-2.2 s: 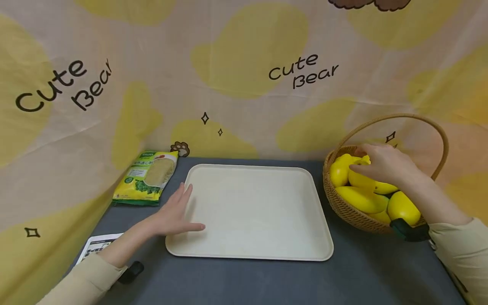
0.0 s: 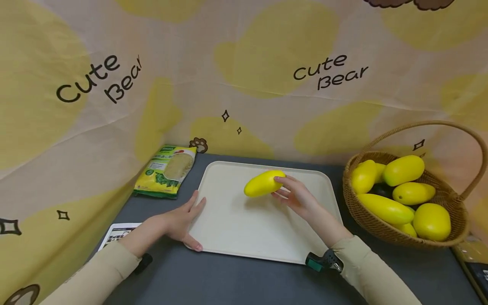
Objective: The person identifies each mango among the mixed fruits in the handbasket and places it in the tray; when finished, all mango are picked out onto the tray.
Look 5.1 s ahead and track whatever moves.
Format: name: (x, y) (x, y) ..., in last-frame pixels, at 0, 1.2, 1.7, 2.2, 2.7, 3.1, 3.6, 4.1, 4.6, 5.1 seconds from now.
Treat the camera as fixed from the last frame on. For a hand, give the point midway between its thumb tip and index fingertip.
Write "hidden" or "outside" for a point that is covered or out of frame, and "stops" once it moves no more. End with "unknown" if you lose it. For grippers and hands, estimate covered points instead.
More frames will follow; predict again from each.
yellow mango: (265, 184) (236, 176) (229, 177) stops
right hand: (272, 176) (242, 174) (236, 178) (232, 178) (230, 179) (233, 179) (250, 190) (312, 209) (396, 172) (408, 152)

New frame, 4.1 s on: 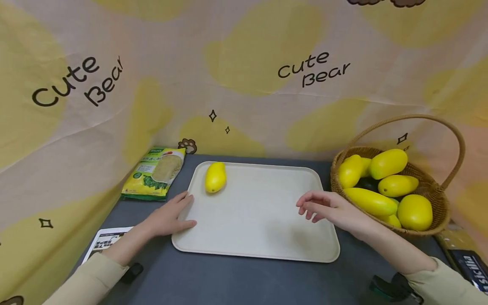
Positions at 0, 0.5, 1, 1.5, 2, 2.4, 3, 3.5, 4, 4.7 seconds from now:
yellow mango: (388, 164) (388, 164) (388, 163) (386, 164) (385, 164) (392, 159) (364, 170) (295, 176) (261, 174) (251, 176)
right hand: (298, 205) (379, 166) (391, 146) (393, 148) (388, 156) (394, 151) (365, 169) (295, 175) (257, 173) (245, 177)

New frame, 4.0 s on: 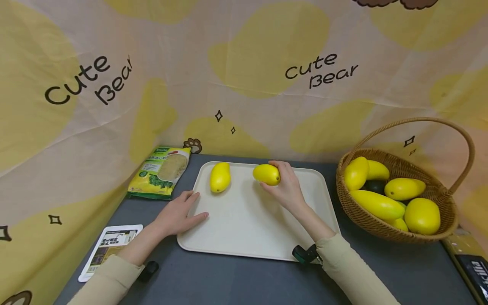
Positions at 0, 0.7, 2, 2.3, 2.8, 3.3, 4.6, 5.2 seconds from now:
yellow mango: (267, 175) (256, 176) (252, 180) stops
yellow mango: (377, 204) (377, 204) (377, 204) (377, 204) (377, 204) (377, 204) (377, 203) (371, 170)
right hand: (263, 174) (250, 178) (247, 183) (248, 183) (276, 186) (348, 190) (376, 199) (383, 157)

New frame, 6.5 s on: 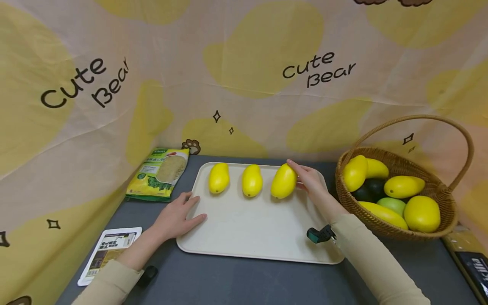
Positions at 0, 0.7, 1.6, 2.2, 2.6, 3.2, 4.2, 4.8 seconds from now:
right hand: (287, 165) (282, 168) (283, 168) (283, 167) (283, 167) (283, 164) (277, 173) (277, 172)

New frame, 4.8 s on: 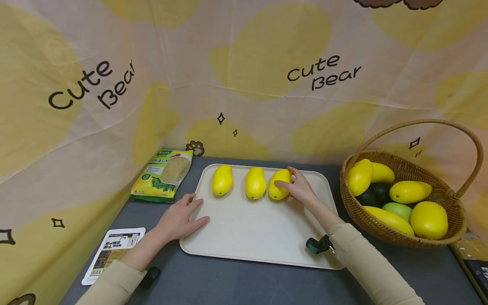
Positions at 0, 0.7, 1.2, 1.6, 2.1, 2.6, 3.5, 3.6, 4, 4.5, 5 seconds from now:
yellow mango: (360, 177) (360, 177) (360, 177) (356, 177) (357, 177) (374, 176) (333, 193) (326, 195) (312, 195) (304, 192) (307, 189)
right hand: (280, 174) (302, 182) (360, 173) (351, 177) (350, 179) (368, 174) (331, 187) (322, 189) (308, 191) (300, 188) (304, 188)

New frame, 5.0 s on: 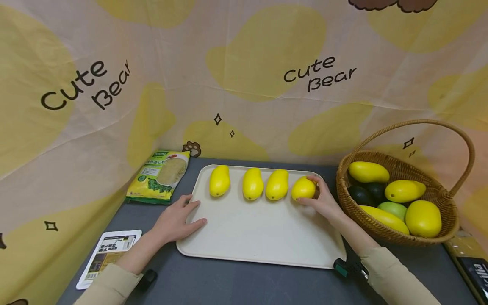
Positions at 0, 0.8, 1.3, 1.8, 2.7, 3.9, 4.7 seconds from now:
right hand: (300, 188) (303, 189) (303, 189) (304, 188) (320, 199) (367, 168) (365, 168)

